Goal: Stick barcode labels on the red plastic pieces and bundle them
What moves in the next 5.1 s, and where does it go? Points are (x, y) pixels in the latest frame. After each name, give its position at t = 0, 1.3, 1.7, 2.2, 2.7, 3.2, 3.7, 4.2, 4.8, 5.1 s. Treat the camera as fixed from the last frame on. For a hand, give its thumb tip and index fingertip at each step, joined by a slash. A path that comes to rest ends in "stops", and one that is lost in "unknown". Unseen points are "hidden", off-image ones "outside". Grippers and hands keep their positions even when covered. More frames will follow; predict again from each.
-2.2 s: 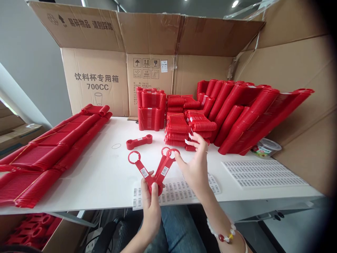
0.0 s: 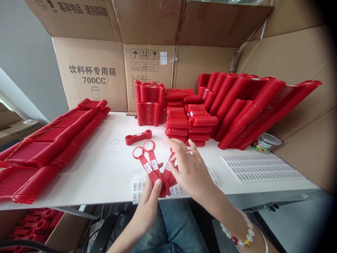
fanned bunch of red plastic ring wrenches: (160, 173) (158, 169) (158, 169) (158, 170) (156, 167) (155, 168) stops
left hand: (158, 179)/(155, 167) (156, 175)/(154, 163) (157, 175)/(157, 166) (157, 175)/(156, 165) (150, 171)/(152, 164) stops
right hand: (177, 157)/(162, 138) (175, 164)/(178, 143) (176, 165)/(178, 145) (178, 162)/(175, 142) (180, 161)/(179, 158) (173, 164)/(176, 171) stops

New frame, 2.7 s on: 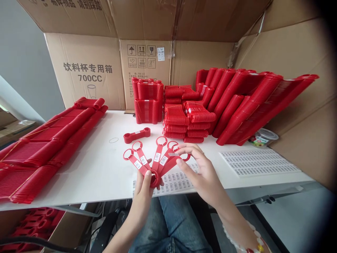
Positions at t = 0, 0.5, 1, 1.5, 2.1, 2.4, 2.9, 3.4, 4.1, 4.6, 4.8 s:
left hand: (149, 169)/(151, 161) (149, 170)/(150, 163) (149, 170)/(150, 164) (149, 172)/(150, 164) (149, 171)/(150, 165) (148, 171)/(151, 165) (146, 171)/(148, 166) (145, 170)/(152, 169) (150, 175)/(155, 172) (162, 180)/(164, 169) (162, 181)/(165, 169)
right hand: (178, 157)/(177, 155) (171, 161)/(174, 168) (171, 161)/(175, 168) (169, 160)/(173, 167) (169, 160)/(173, 167) (171, 160)/(173, 167) (176, 151)/(183, 140) (176, 155)/(180, 137) (179, 148)/(176, 140) (177, 140)/(171, 136) (176, 141)/(169, 140)

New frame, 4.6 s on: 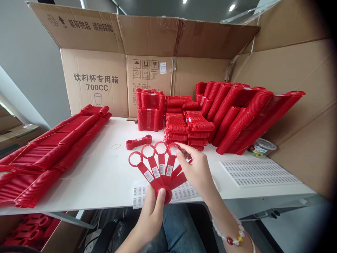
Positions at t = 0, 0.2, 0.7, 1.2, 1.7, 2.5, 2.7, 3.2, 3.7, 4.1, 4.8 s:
fanned bunch of red plastic ring wrenches: (161, 175) (160, 176) (168, 181) (168, 181) (169, 185) (154, 172) (153, 172) (149, 171) stops
white sheet of barcode labels: (176, 191) (176, 191) (176, 191) (176, 191) (176, 191) (176, 191) (174, 189) (154, 192) stops
left hand: (164, 187)/(166, 176) (163, 188)/(166, 176) (171, 193)/(174, 178) (170, 193)/(154, 168) (172, 196)/(156, 169) (157, 173)/(156, 173) (155, 173)/(155, 173) (150, 172)/(149, 174) stops
right hand: (178, 148)/(172, 144) (178, 149)/(171, 147) (171, 147)/(164, 142) (168, 150)/(163, 143) (157, 156)/(155, 144) (206, 165)/(201, 167) (191, 187)/(187, 190) (173, 185)/(169, 187) (171, 175)/(168, 178) (172, 174)/(165, 168) (178, 172)/(171, 158)

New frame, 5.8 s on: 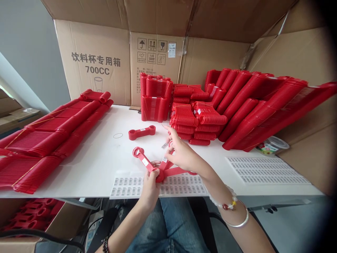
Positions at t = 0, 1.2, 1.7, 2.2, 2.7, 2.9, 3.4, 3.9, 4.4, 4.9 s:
left hand: (160, 167)/(159, 163) (160, 168)/(159, 164) (160, 168)/(158, 164) (159, 168)/(157, 164) (159, 167)/(156, 165) (158, 165)/(155, 164) (155, 164)/(153, 164) stops
right hand: (168, 154)/(161, 126) (168, 155)/(161, 134) (169, 155)/(160, 136) (170, 153)/(156, 140) (171, 146)/(160, 132) (177, 143)/(178, 129) (173, 159)/(178, 145) (172, 161)/(178, 146) (172, 160)/(177, 146) (173, 159)/(175, 145)

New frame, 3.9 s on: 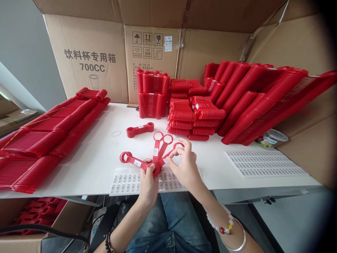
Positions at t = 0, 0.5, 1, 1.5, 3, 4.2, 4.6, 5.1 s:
fanned bunch of red plastic ring wrenches: (152, 160) (152, 160) (152, 160) (152, 161) (155, 169) (155, 163) (152, 163) (151, 165)
left hand: (154, 162)/(151, 162) (154, 162)/(151, 161) (154, 162)/(151, 162) (154, 162)/(150, 162) (167, 174)/(160, 157) (160, 168)/(158, 160) (156, 166)/(153, 159) (157, 168)/(159, 162)
right hand: (171, 157)/(176, 142) (170, 156)/(175, 142) (171, 156)/(174, 141) (172, 152)/(167, 140) (185, 152)/(197, 134) (179, 143)/(182, 127) (180, 152)/(181, 160) (168, 150)/(170, 156)

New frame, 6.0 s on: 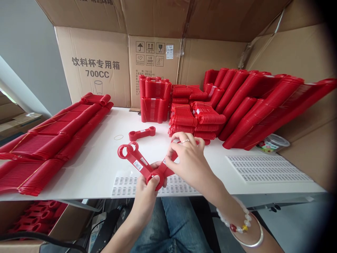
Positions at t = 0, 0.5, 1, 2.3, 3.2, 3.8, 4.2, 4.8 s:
fanned bunch of red plastic ring wrenches: (153, 169) (153, 171) (158, 166) (161, 165) (161, 165) (159, 169) (157, 176) (166, 182)
left hand: (160, 173)/(162, 163) (160, 174)/(159, 165) (162, 171)/(161, 164) (163, 167)/(163, 164) (164, 167)/(163, 163) (169, 176)/(166, 166) (173, 185)/(167, 171) (177, 196)/(177, 189)
right hand: (169, 153)/(170, 158) (173, 147)/(174, 138) (199, 151)/(196, 148) (187, 165)/(183, 162) (189, 165)/(181, 150) (197, 148)/(209, 130) (199, 146)/(215, 125) (178, 138)/(176, 107)

